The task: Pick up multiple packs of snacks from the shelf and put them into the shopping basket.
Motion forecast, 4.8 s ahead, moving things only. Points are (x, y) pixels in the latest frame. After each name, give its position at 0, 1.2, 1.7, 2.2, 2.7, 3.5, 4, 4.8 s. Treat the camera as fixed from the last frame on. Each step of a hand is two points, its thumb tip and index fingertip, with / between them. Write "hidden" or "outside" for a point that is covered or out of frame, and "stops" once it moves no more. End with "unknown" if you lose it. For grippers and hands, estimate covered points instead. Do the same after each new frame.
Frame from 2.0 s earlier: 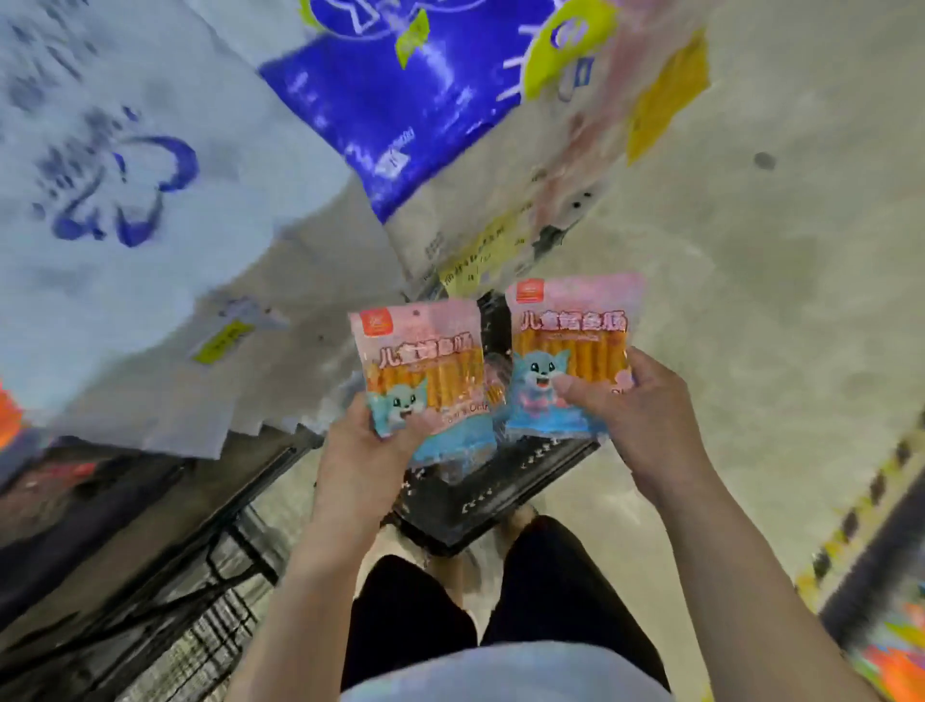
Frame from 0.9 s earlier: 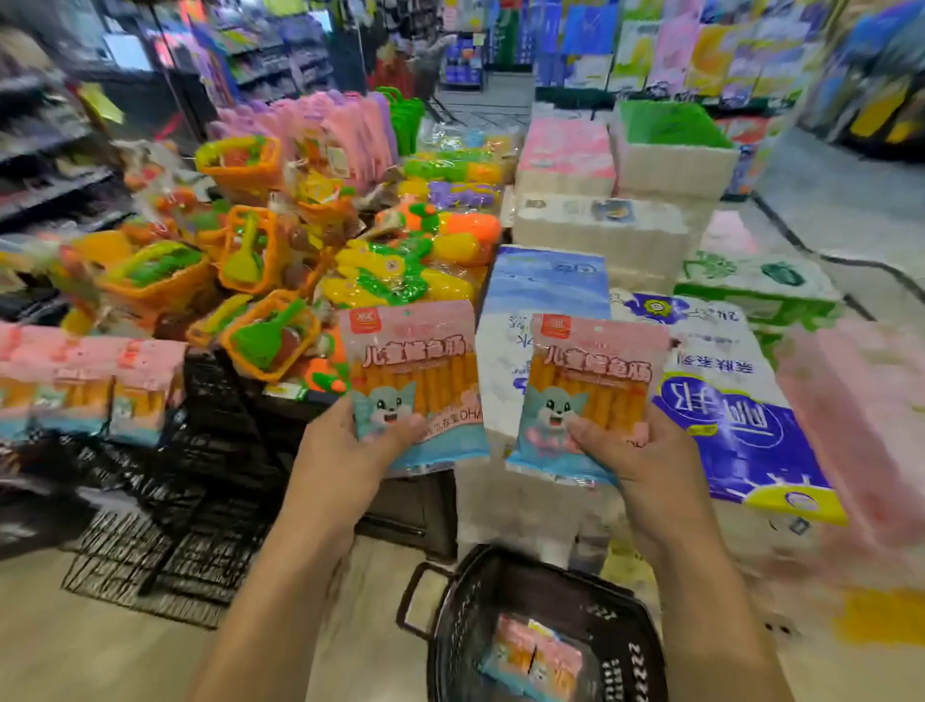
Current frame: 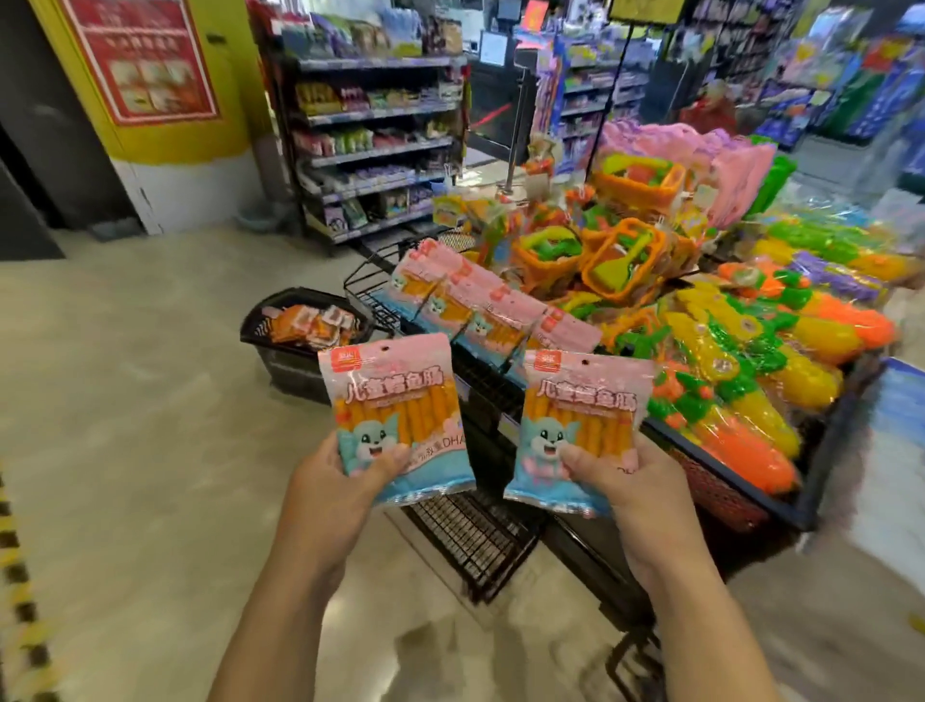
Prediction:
pink and blue fish sausage pack: (397, 417) (494, 325) (496, 337) (489, 341) (487, 339) (487, 339) hidden hidden
pink and blue fish sausage pack: (578, 431) (545, 349) (539, 364) (531, 369) (529, 371) (529, 371) hidden hidden
left hand: (408, 449)/(394, 429) (487, 319)/(476, 317) (486, 344)/(479, 322) (471, 352)/(462, 326) (484, 352)/(495, 332) (655, 560)/(675, 533) (857, 669)/(857, 637) outside
right hand: (564, 454)/(569, 429) (529, 346)/(539, 346) (521, 365)/(534, 370) (519, 367)/(564, 375) (506, 409)/(540, 413) (695, 696)/outside outside outside

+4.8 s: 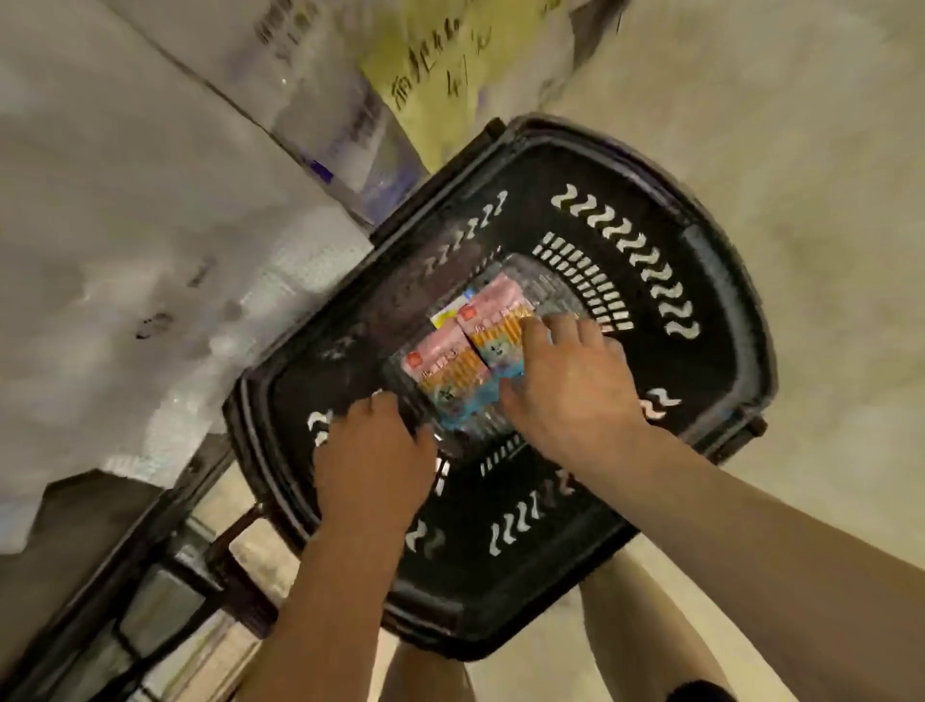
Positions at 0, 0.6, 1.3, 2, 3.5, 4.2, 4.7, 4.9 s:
pink and blue fish sausage pack: (499, 327) (498, 328) (538, 343) hidden hidden hidden hidden hidden
left hand: (426, 427)/(389, 408) (458, 377)/(408, 381) (439, 382)/(431, 377) unknown
right hand: (498, 381)/(531, 327) (499, 346)/(541, 304) (525, 356)/(536, 334) unknown

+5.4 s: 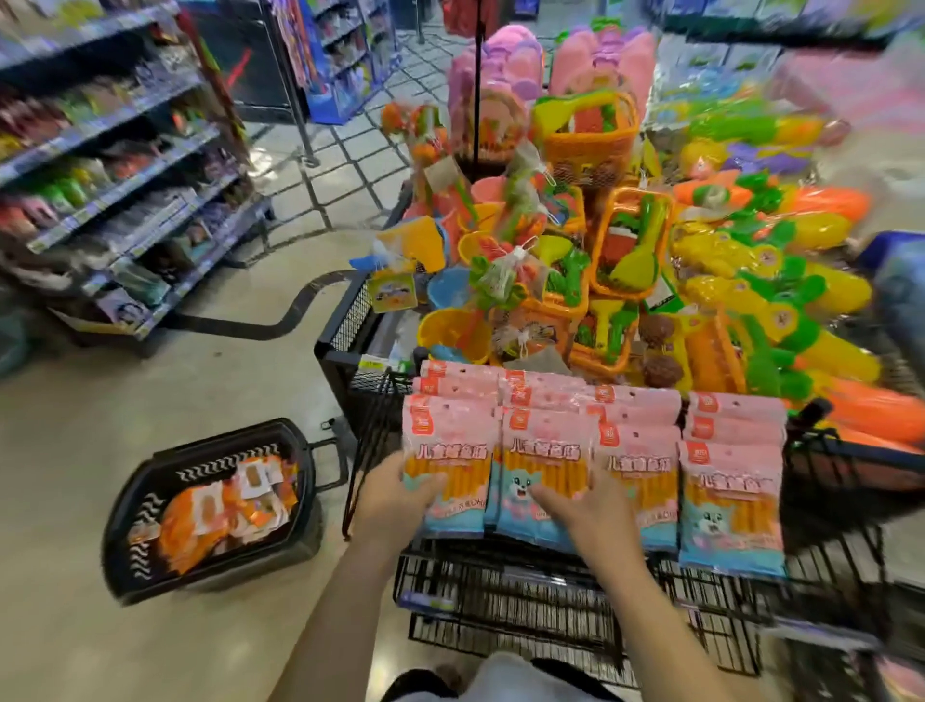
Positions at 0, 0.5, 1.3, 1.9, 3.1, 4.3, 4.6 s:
pink and blue fish sausage pack: (449, 466) (444, 480) (433, 477) stops
pink and blue fish sausage pack: (545, 475) (531, 477) (529, 493) stops
pink and blue fish sausage pack: hidden hidden hidden (875, 678) (875, 678) (875, 678) (854, 672)
left hand: (442, 475)/(439, 463) (440, 481)/(417, 482) (491, 533)/(475, 503) outside/(821, 663) outside outside/(899, 677) (863, 689)/(826, 658)
right hand: (525, 480)/(580, 444) (518, 496)/(564, 484) (580, 599)/(618, 568) outside outside outside outside

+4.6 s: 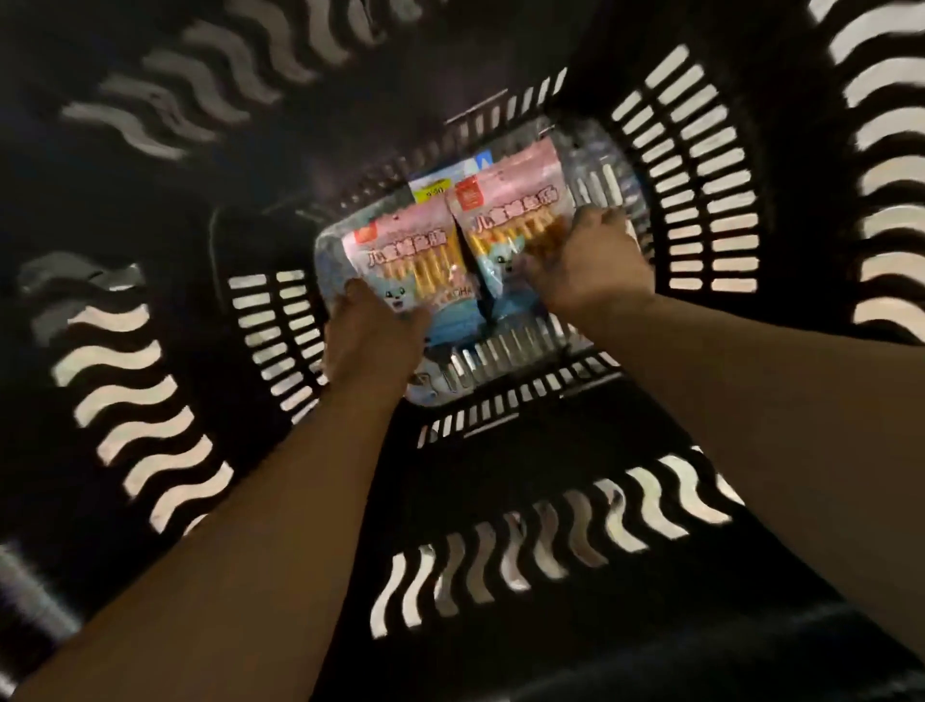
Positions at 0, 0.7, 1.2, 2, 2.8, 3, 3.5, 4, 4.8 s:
pink and blue fish sausage pack: (517, 232) (540, 250) hidden hidden hidden hidden hidden hidden hidden
left hand: (428, 303)/(368, 285) (415, 296)/(394, 281) unknown
right hand: (515, 262)/(583, 221) (536, 280)/(566, 246) unknown

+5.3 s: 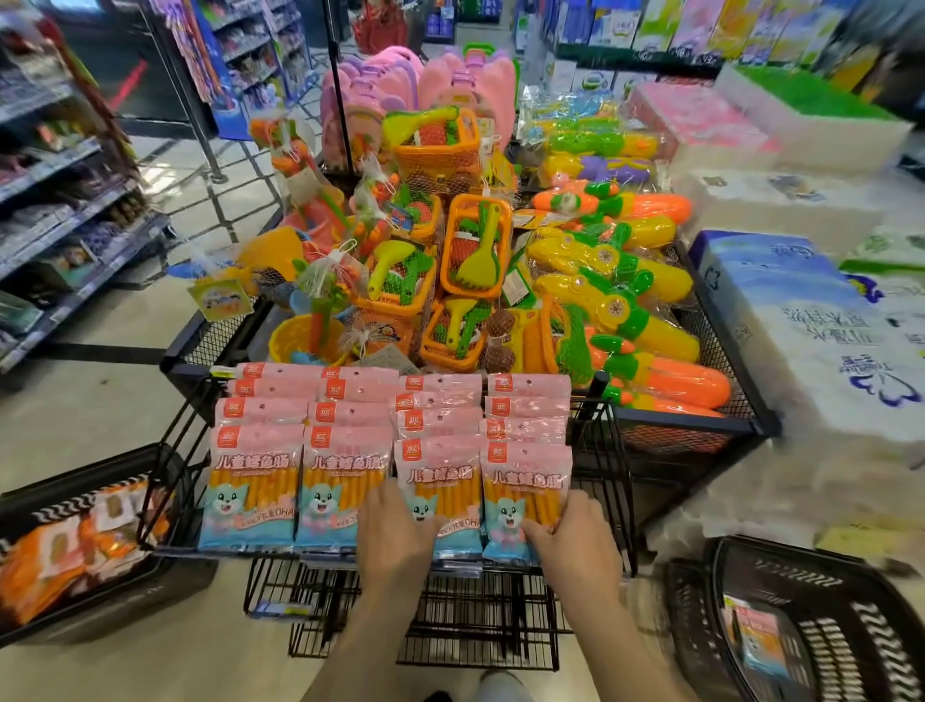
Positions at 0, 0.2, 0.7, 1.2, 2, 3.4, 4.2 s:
pink and blue fish sausage pack: (728, 627) (728, 627) (728, 627) (728, 627) (728, 627) (706, 624) (715, 623)
pink and blue fish sausage pack: (760, 640) (760, 640) (760, 640) (760, 640) (760, 640) (758, 631) (778, 656)
left hand: (444, 512)/(401, 482) (442, 510)/(384, 465) (460, 528)/(434, 483) (697, 617)/(666, 550) outside (723, 633)/(686, 608) (727, 630)/(722, 623)
right hand: (524, 517)/(555, 508) (524, 516)/(576, 485) (572, 558)/(609, 519) outside outside (757, 639)/(788, 646) (769, 649)/(779, 651)

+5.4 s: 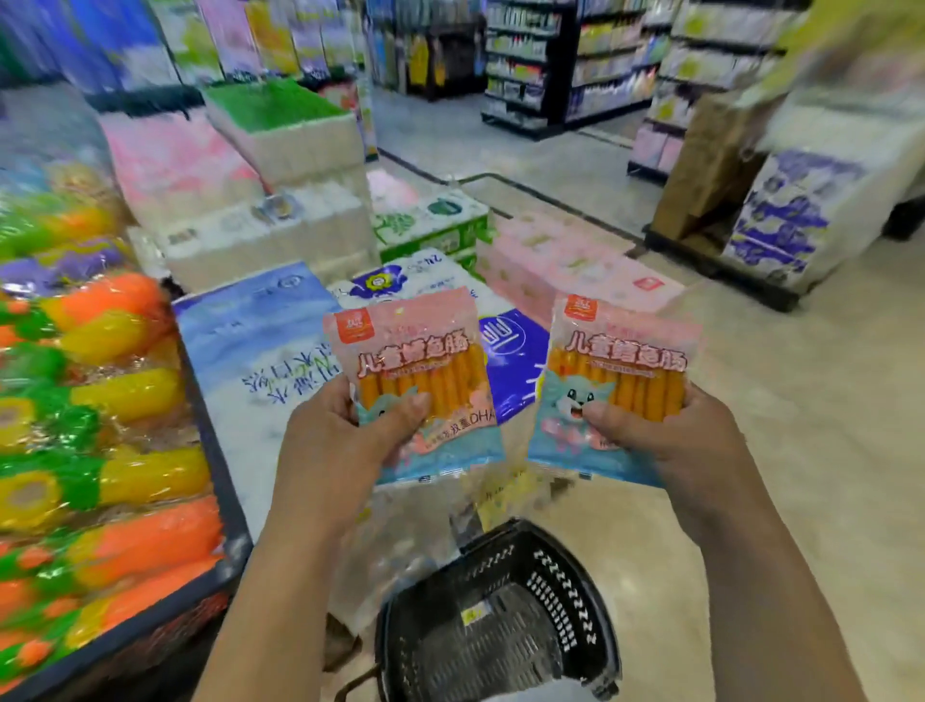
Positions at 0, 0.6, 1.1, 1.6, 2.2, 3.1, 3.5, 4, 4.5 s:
pink and blue fish sausage pack: (415, 385) (371, 394) hidden hidden hidden hidden hidden hidden hidden
pink and blue fish sausage pack: (613, 391) (546, 336) (269, 620) hidden hidden hidden hidden hidden hidden
left hand: (432, 405)/(412, 381) (378, 409)/(339, 387) unknown
right hand: (584, 418)/(602, 391) (538, 372)/(543, 330) outside/(242, 648) unknown

